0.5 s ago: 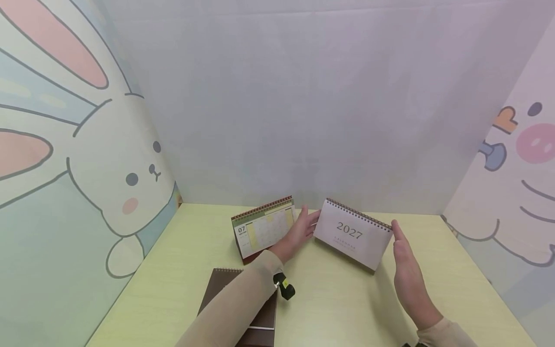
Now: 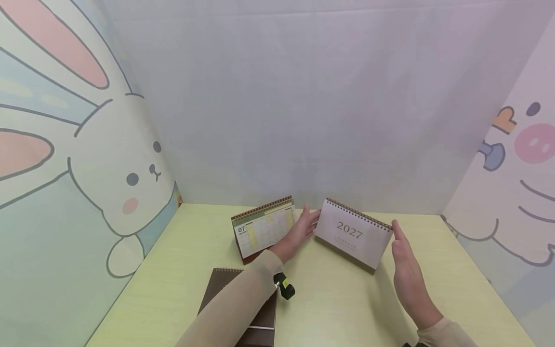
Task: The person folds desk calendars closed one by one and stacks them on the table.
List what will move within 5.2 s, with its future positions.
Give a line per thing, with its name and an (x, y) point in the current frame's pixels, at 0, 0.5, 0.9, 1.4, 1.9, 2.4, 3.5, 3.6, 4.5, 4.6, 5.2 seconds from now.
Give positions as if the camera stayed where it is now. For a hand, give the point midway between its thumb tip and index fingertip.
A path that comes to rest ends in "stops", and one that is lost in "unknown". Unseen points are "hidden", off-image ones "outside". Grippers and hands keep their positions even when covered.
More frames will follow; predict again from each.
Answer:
white desk calendar with tan base: (353, 236) (353, 236) (354, 236) (354, 236) (354, 237) (357, 230) (362, 232) (363, 233) (356, 244) (354, 246) (341, 255)
left hand: (317, 209) (317, 209) (318, 209) (318, 210) (320, 211) (319, 211) (328, 234) (327, 235) (325, 250) (324, 249) (312, 251)
right hand: (400, 233) (393, 232) (386, 236) (386, 239) (387, 241) (393, 236) (403, 231) (404, 230) (398, 228) (396, 227) (378, 232)

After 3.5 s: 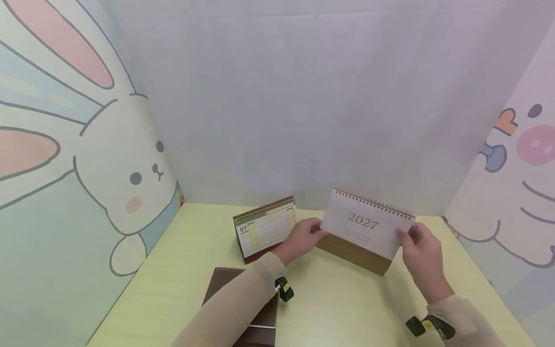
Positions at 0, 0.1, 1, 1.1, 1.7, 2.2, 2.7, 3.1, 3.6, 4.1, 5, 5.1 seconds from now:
white desk calendar with tan base: (363, 232) (364, 233) (357, 244) (355, 246) (342, 254) (333, 264) (327, 277) (325, 280) (322, 291) (319, 297) stops
left hand: (329, 234) (329, 235) (326, 249) (326, 249) (313, 251) (301, 262) (294, 271) (292, 273) (289, 283) (290, 289) (292, 296) (291, 297)
right hand: (404, 231) (405, 231) (400, 228) (397, 228) (380, 233) (368, 239) (359, 248) (358, 250) (352, 263) (347, 278) (348, 282) (347, 283)

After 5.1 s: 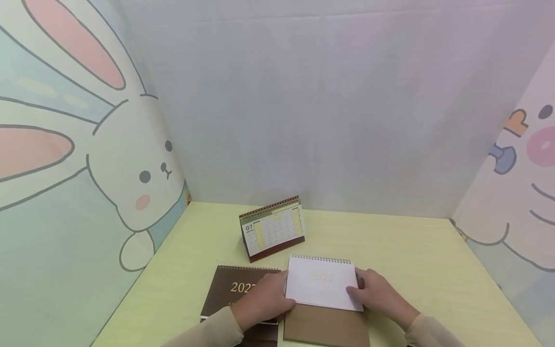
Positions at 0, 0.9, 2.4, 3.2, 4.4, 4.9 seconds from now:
left hand: (295, 296) (296, 279) (324, 299) unknown
right hand: (352, 284) (353, 273) (322, 300) stops

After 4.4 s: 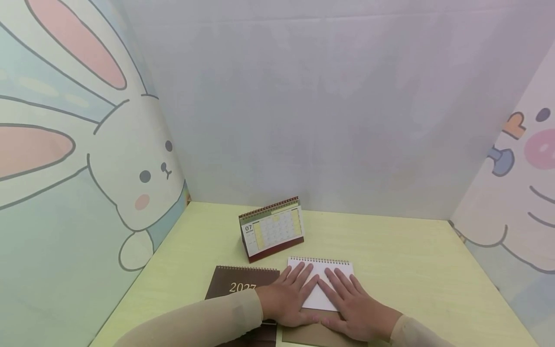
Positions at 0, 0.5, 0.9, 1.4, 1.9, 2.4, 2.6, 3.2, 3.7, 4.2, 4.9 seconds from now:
white desk calendar with tan base: (322, 302) (322, 302) (322, 302) (322, 302) (323, 303) (323, 302) (324, 302) (324, 302) (326, 297) (325, 291) (324, 290)

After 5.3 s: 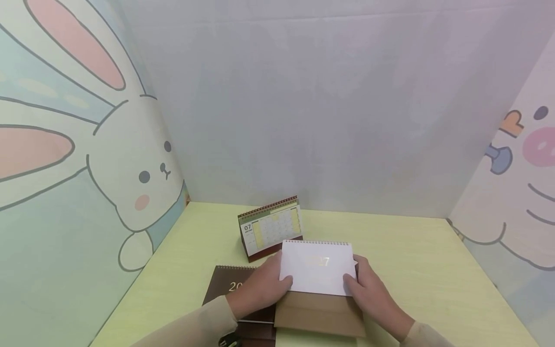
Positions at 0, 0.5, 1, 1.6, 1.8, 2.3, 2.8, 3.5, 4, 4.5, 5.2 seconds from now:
white desk calendar with tan base: (318, 287) (311, 287) (297, 289) (276, 293) (272, 293) (259, 295) (254, 298) (249, 304) (247, 306) (243, 308) (239, 310)
left hand: (287, 265) (279, 263) (266, 265) (247, 268) (243, 267) (231, 269) (227, 272) (222, 282) (220, 283) (215, 288) (212, 292)
right hand: (350, 268) (342, 269) (329, 272) (308, 277) (304, 277) (294, 281) (290, 282) (282, 291) (274, 299) (271, 305) (268, 303)

